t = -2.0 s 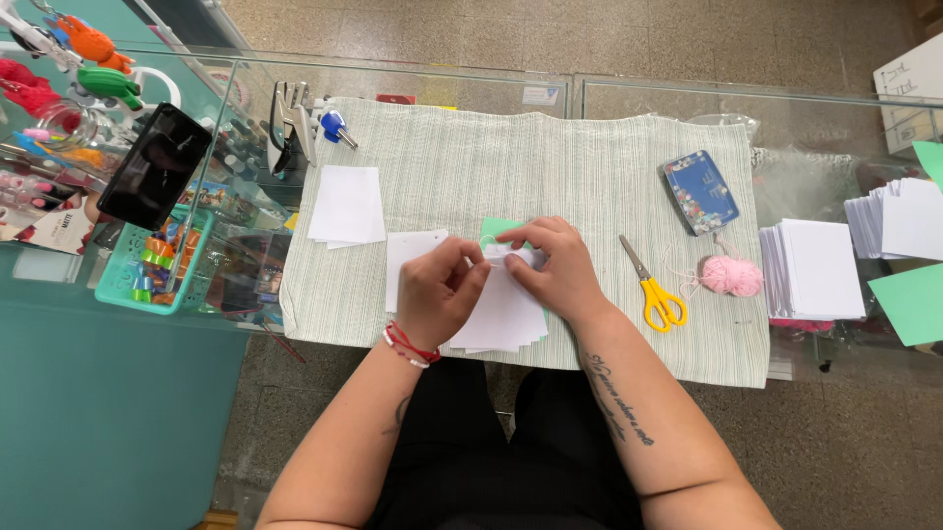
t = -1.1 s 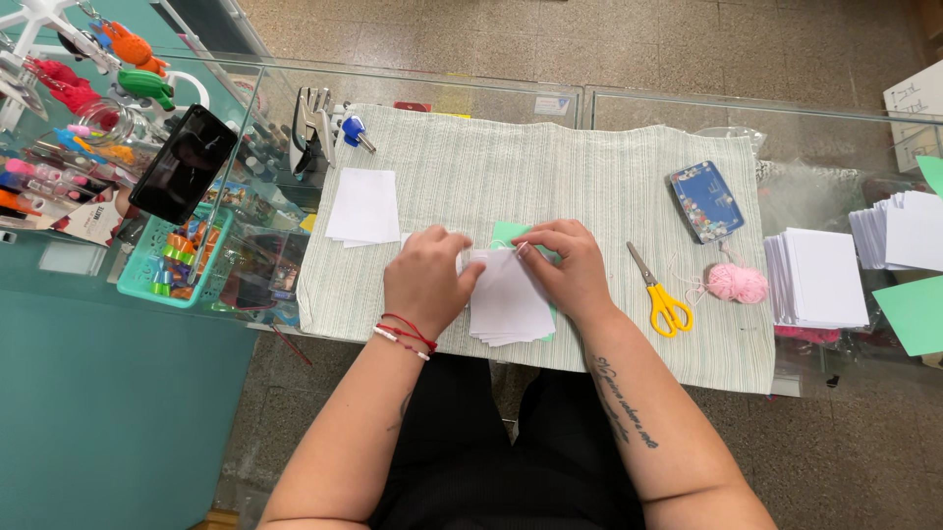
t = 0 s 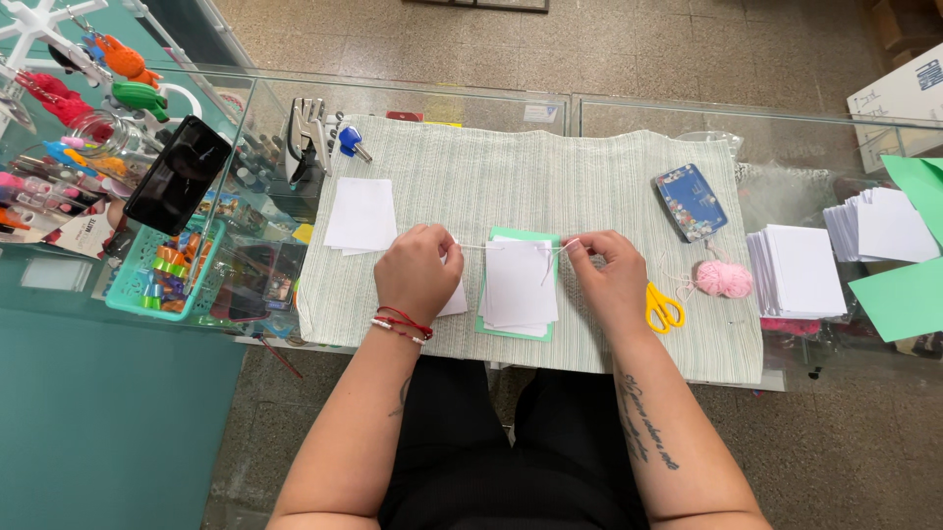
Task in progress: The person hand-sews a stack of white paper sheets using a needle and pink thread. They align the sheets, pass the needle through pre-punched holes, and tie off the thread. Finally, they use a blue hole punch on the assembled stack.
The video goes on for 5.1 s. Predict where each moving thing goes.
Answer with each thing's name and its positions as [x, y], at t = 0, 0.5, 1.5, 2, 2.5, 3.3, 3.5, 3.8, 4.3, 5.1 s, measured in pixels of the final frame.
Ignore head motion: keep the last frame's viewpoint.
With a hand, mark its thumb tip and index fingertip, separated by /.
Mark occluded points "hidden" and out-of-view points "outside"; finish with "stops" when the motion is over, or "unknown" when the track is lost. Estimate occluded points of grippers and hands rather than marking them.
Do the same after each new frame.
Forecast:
white punched paper stack: [519, 286] [519, 286] [508, 300] [479, 306] stops
white punched paper sheets: [452, 296] [452, 296] [452, 296] [397, 292] [392, 295] [314, 310] [323, 310] [320, 319] [309, 326] [318, 321]
length of pink thread: [533, 247] [529, 261] [524, 269] [488, 335] stops
left hand: [452, 247]/[448, 257] [473, 258]/[470, 265] [523, 270]/[511, 232] [415, 264]/[407, 243] [431, 277]/[396, 232] [405, 260]/[403, 242] [408, 265]/[408, 244] [403, 261]/[406, 251] [394, 259]/[407, 253] [386, 259]/[405, 254]
right hand: [571, 241]/[566, 244] [564, 260]/[560, 255] [551, 250]/[546, 243] [549, 272]/[530, 251] [459, 290]/[463, 267] [447, 268]/[440, 241] [438, 269]/[441, 263] [438, 262]/[450, 276] stops

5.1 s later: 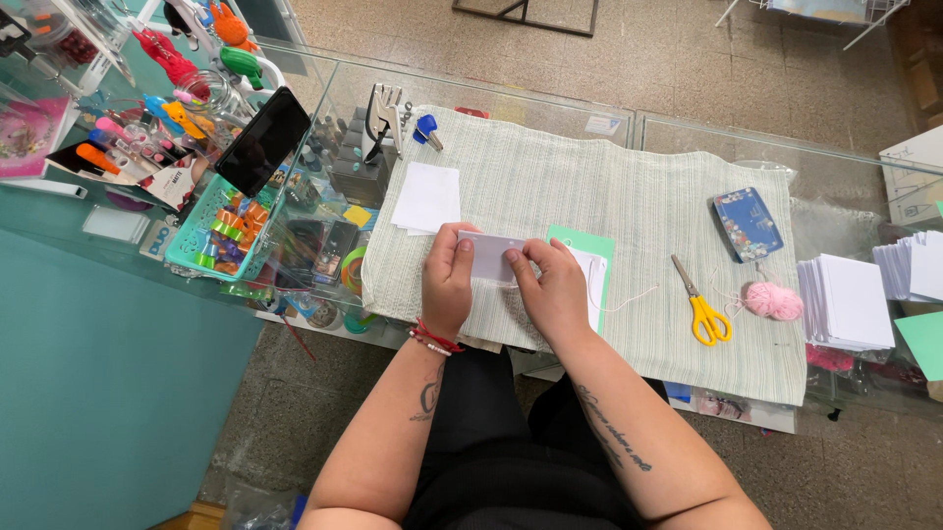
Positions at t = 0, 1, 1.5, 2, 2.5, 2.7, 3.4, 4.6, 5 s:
white punched paper sheets: [491, 258] [549, 286] [606, 297] [605, 306] [585, 302] [583, 303] [574, 302] [568, 296] [557, 293]
length of pink thread: [626, 302] [615, 270] [609, 255] [597, 246] [588, 239] [594, 237] [579, 232] [575, 227] [571, 231]
left hand: [462, 238]/[479, 237] [523, 263]/[529, 270] [556, 281]/[568, 273] [548, 319]/[545, 321] [548, 264]/[555, 239] [551, 258]/[556, 249] [553, 264]/[558, 265] [552, 260]/[558, 257] [541, 254]/[549, 256]
right hand: [509, 252]/[513, 265] [566, 269]/[564, 280] [614, 277]/[618, 275] [600, 277]/[600, 273] [578, 275]/[574, 270] [574, 278]/[569, 271] [563, 276]/[561, 274] [555, 270]/[560, 269] [554, 271]/[559, 271]

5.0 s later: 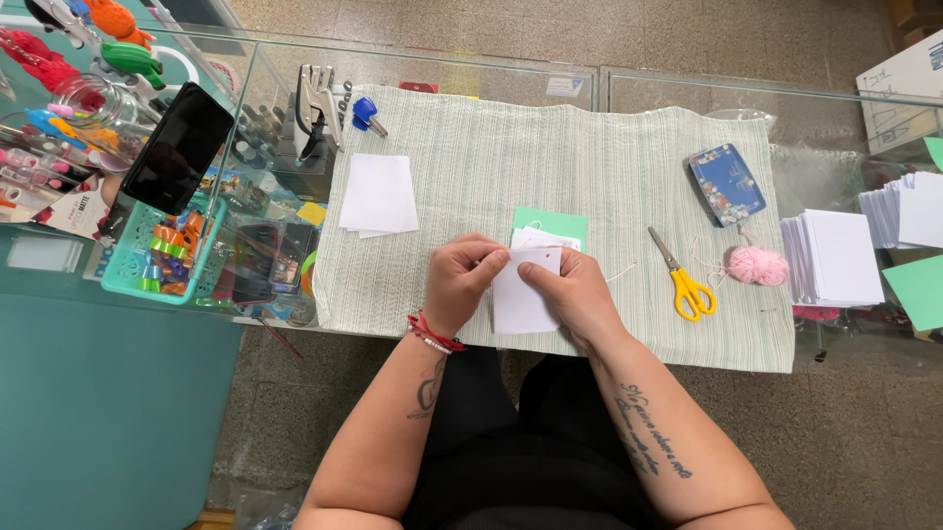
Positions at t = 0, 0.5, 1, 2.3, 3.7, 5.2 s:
white punched paper sheets: [525, 291] [507, 293] [529, 268] [538, 281] [534, 285] [530, 281]
length of pink thread: [514, 252] [508, 250] [506, 265] [554, 261] [541, 242] [538, 237]
left hand: [503, 250]/[512, 250] [503, 248]/[509, 250] [499, 244]/[505, 235] [531, 238]/[536, 243] [529, 236]/[536, 247] [525, 231]/[533, 235]
right hand: [520, 266]/[525, 264] [513, 254]/[515, 250] [507, 297]/[510, 301] [593, 246]/[582, 243] [557, 253]/[554, 245] [547, 245]/[540, 234]

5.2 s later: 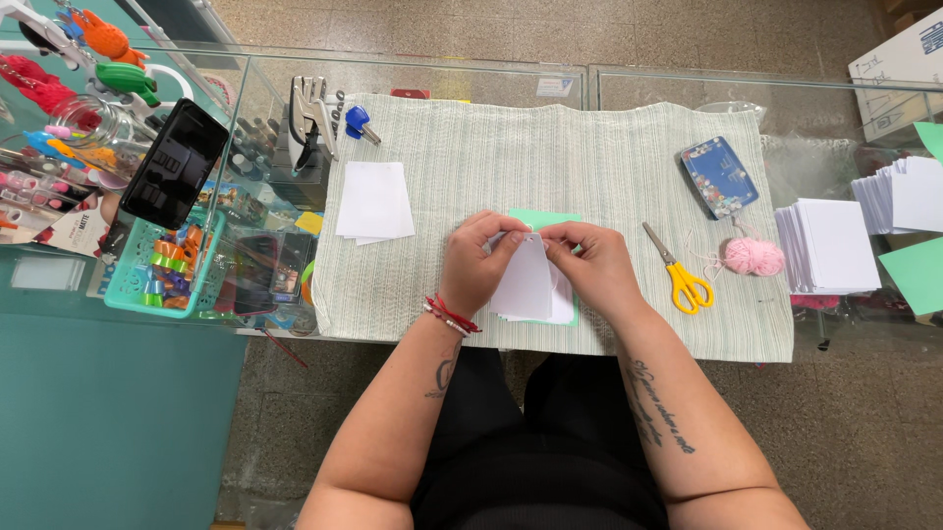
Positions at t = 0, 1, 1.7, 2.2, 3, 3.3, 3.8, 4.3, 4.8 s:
white punched paper sheets: [526, 280] [535, 281] [547, 278] [540, 303] stops
white punched paper sheets: [374, 200] [374, 200] [374, 200] [374, 200] [379, 192] [380, 194] [375, 193] [348, 201] [408, 255]
length of pink thread: [533, 236] [537, 233] [544, 243] [532, 270] stops
left hand: [518, 229]/[526, 233] [531, 235]/[531, 237] [513, 238]/[514, 243] [496, 258]/[497, 246] [408, 215]/[352, 172] [395, 200]/[342, 164] [401, 213]/[328, 166] [340, 201]/[317, 182] [394, 260]/[391, 243]
right hand: [541, 242]/[534, 232] [542, 235]/[540, 235] [559, 243]/[567, 255] [563, 241]/[573, 237] [571, 249]/[573, 240] [574, 248]/[571, 241] [575, 248]/[572, 241] [575, 249]/[572, 238] [466, 271]/[454, 237]

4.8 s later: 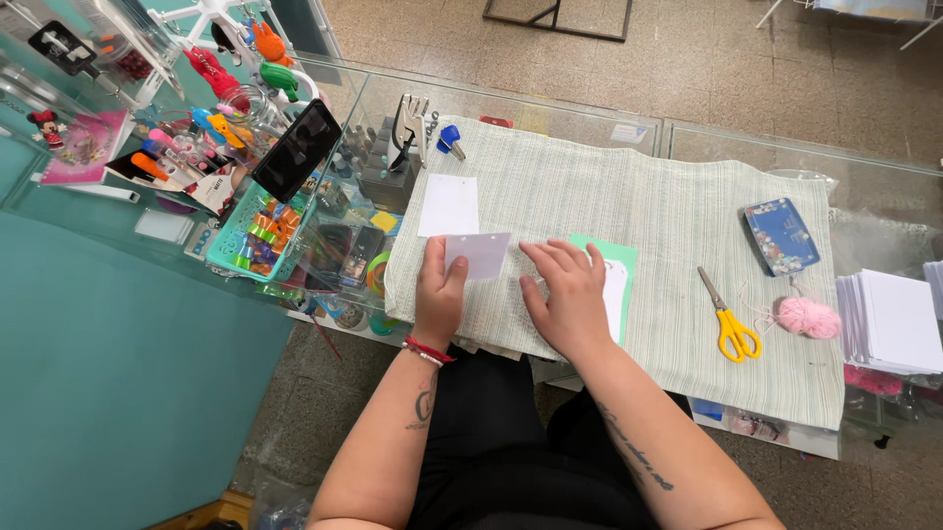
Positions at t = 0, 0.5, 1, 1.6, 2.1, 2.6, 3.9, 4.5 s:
white punched paper sheets: [476, 258] [503, 271] [507, 280] [527, 285] [514, 287] [509, 287] [548, 326] [552, 315]
left hand: [462, 260]/[462, 245] [490, 265]/[493, 263] [480, 265]/[496, 266] [501, 272]/[515, 270] [489, 276]/[502, 273] [484, 273]/[499, 270] [530, 288]/[542, 286] [523, 287]/[528, 282]
right hand: [526, 280]/[521, 247] [526, 263]/[525, 265] [526, 271]/[524, 277] [552, 277]/[537, 268] [541, 287]/[530, 259] [541, 283]/[515, 263] [595, 292]/[575, 273] [594, 285]/[599, 279]

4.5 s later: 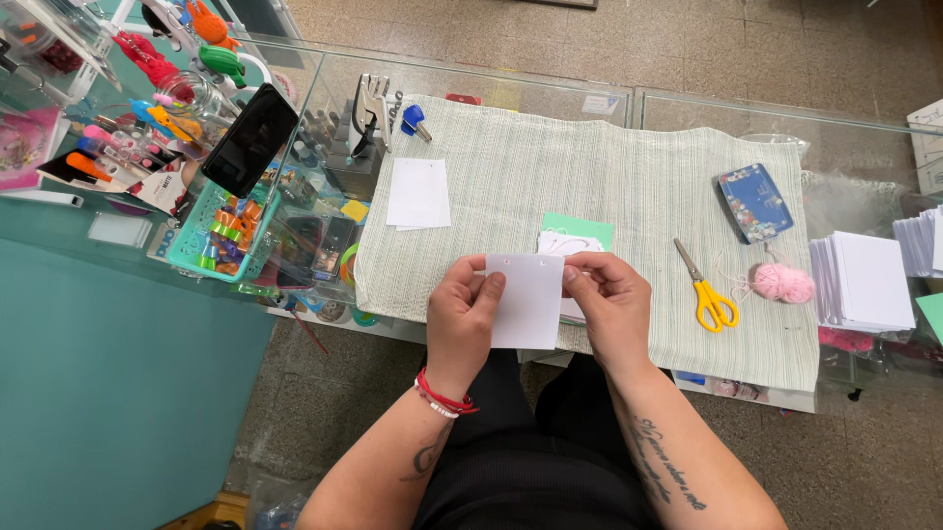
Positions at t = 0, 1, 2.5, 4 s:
white punched paper sheets: [523, 302] [523, 297] [580, 288] [626, 285]
length of pink thread: [575, 243] [575, 243] [530, 258] [553, 246]
left hand: [493, 275]/[498, 269] [495, 276]/[496, 267] [490, 281]/[493, 271] [536, 242]/[541, 231]
right hand: [565, 268]/[570, 261] [557, 271]/[559, 267] [571, 262]/[569, 262] [630, 262]/[619, 262]

